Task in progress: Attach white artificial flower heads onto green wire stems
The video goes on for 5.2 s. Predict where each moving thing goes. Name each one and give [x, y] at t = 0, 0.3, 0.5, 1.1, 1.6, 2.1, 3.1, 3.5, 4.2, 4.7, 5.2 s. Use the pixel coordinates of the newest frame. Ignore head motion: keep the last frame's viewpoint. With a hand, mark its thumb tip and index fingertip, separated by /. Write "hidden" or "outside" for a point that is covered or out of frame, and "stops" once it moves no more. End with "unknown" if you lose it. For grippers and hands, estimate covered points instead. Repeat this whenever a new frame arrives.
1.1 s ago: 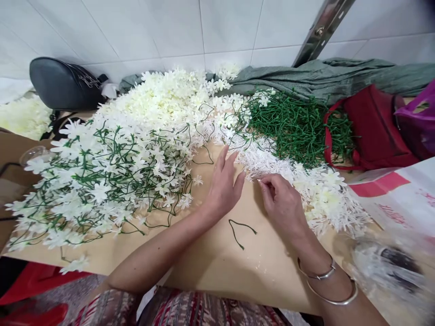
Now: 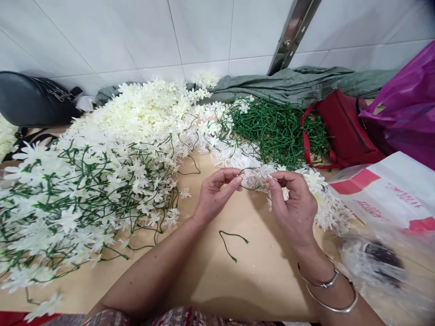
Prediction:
green forked wire stem: [249, 184] [251, 194] [249, 196] [240, 204] stops
small white flower head: hidden hidden hidden hidden [231, 165] [233, 187] [240, 195] stops
left hand: [243, 180]/[241, 178] [248, 188]/[254, 188] [251, 196]/[254, 194] [219, 157]/[217, 148] [227, 168]/[233, 168] [228, 196]/[226, 189] [243, 203]/[235, 202] [242, 205]/[237, 205] [241, 202]/[241, 197] [241, 201]/[237, 199] [235, 200]/[237, 197]
right hand: [272, 180]/[270, 179] [269, 183]/[269, 181] [266, 183]/[265, 182] [262, 185]/[261, 184] [264, 184]/[263, 185] [257, 190]/[255, 190] [243, 201]/[248, 206] [242, 198]/[249, 192] [243, 198]/[243, 186] [242, 196]/[239, 187] [246, 196]/[240, 200]

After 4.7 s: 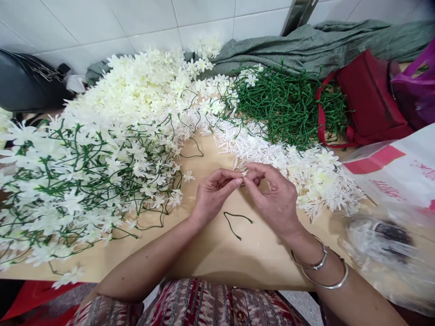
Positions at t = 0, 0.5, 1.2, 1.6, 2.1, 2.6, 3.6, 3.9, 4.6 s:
small white flower head: [243, 173] [243, 176] [275, 163] [263, 167] [257, 171] [259, 175] [254, 175] stops
left hand: [244, 181]/[241, 180] [239, 181]/[241, 178] [250, 176]/[247, 167] [247, 166]/[244, 165] [251, 171]/[250, 172] [257, 177]/[253, 179] [257, 175]/[252, 181] [256, 175]/[254, 176] [255, 175]/[252, 179]
right hand: [246, 177]/[242, 168] [250, 176]/[244, 180] [274, 159]/[282, 164] [261, 166]/[266, 166] [255, 172]/[257, 173] [255, 175]/[260, 178] [248, 177]/[258, 180] [257, 173]/[257, 171] [252, 177]/[259, 177]

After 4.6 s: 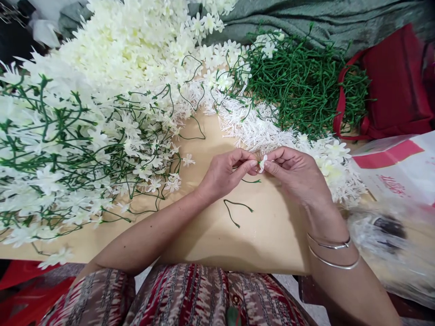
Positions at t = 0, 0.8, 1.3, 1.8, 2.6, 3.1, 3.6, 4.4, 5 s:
green forked wire stem: [247, 180] [249, 183] [227, 201] [226, 194] stops
small white flower head: [262, 164] [260, 162] [242, 187] [245, 188] stops
small white flower head: hidden hidden hidden hidden [251, 153] [233, 139] [236, 143] [242, 148] [250, 150]
left hand: [261, 162]/[256, 167] [259, 164]/[252, 168] [237, 178]/[235, 183] [247, 157]/[247, 154] [252, 151]/[245, 154] [238, 143]/[234, 134] [241, 142]/[237, 142] [252, 148]/[240, 150] [254, 151]/[252, 152]
right hand: [257, 164]/[263, 165] [256, 163]/[262, 163] [304, 141]/[298, 132] [307, 138]/[301, 140] [255, 159]/[259, 155] [267, 155]/[264, 150] [272, 151]/[269, 152] [262, 157]/[265, 159] [255, 159]/[254, 160]

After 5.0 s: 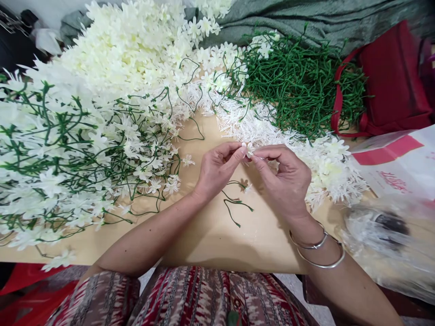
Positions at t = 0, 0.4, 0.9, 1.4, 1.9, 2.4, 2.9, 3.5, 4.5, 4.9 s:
green forked wire stem: [228, 191] [228, 191] [228, 191] [235, 199] [227, 174] [225, 187] [223, 185] [224, 186] [224, 191] [225, 191]
small white flower head: [247, 187] [247, 187] [247, 187] [245, 187] [243, 188] [241, 188] [242, 184] [242, 185] [237, 190] [236, 188]
small white flower head: [248, 149] [254, 149] [259, 154] [282, 144] [275, 150] [256, 166] [245, 170] [243, 172] [237, 175] [236, 173]
left hand: [252, 150]/[250, 152] [254, 157]/[258, 152] [258, 165]/[253, 153] [253, 188]/[252, 193] [224, 180]/[222, 182] [229, 168]/[236, 163] [230, 170]/[233, 169] [234, 173]/[232, 173] [236, 175]/[231, 178] [235, 174]/[230, 178]
right hand: [254, 158]/[253, 159] [257, 155]/[254, 158] [260, 155]/[263, 156] [277, 146]/[283, 151] [272, 149]/[277, 153] [254, 165]/[257, 164] [243, 171]/[245, 173] [240, 171]/[242, 173] [237, 174]/[238, 176] [235, 174]/[238, 176]

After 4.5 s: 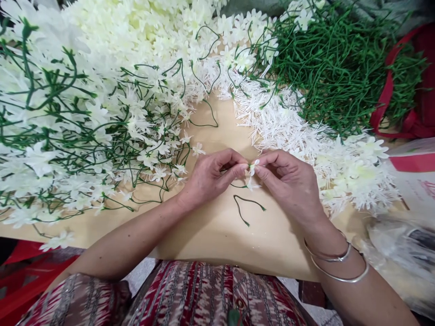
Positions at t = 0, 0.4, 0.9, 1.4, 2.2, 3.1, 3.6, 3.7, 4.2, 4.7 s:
green forked wire stem: [237, 185] [238, 185] [241, 178] [240, 180] [219, 151] [208, 138] hidden hidden hidden hidden
green V-shaped wire stem: [242, 203] [242, 203] [242, 203] [242, 203] [242, 203] [242, 203] [242, 203] [242, 203] [243, 188] [242, 181]
small white flower head: [251, 185] [250, 183] [256, 175] [252, 180] [233, 149] hidden hidden hidden hidden hidden
small white flower head: [253, 168] [252, 167] [257, 159] [252, 167] [225, 138] [222, 133] hidden hidden hidden hidden
left hand: [254, 168]/[245, 172] [254, 167]/[243, 171] [252, 163]/[247, 163] [253, 166]/[246, 169] [219, 143]/[215, 124] [244, 172]/[247, 158] [235, 163]/[243, 150] [246, 177]/[252, 167] [250, 177]/[247, 178] [258, 125]/[262, 115]
right hand: [252, 168]/[253, 170] [250, 167]/[253, 169] [255, 164]/[255, 151] [250, 164]/[255, 167] [281, 149]/[281, 147] [287, 146]/[284, 150] [305, 140]/[302, 139] [317, 137]/[312, 134] [309, 137]/[327, 130] [292, 143]/[289, 139]

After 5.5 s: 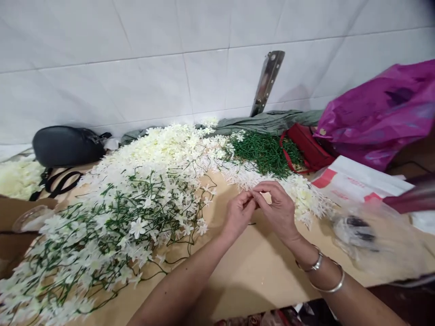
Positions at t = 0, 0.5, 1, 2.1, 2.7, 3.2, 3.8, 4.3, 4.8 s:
small white flower head: hidden hidden hidden hidden [241, 185] [245, 188] [250, 192] [252, 189] [254, 194]
clump of white flower heads: [301, 190] [301, 190] hidden [251, 177] [247, 174] stops
left hand: [257, 197]/[261, 201] [255, 195]/[257, 191] [305, 201]/[319, 192] [241, 174]/[247, 173] [244, 188]/[239, 180] [242, 185]/[241, 183] [247, 190]/[250, 191] [252, 190]/[252, 188] [260, 192]/[254, 194]
right hand: [256, 190]/[254, 191] [263, 193]/[262, 196] [255, 208]/[251, 202] [266, 186]/[270, 189] [255, 189]/[258, 190] [255, 189]/[259, 190] [251, 193]/[255, 194] [252, 192]/[258, 193] [253, 194]/[252, 191]

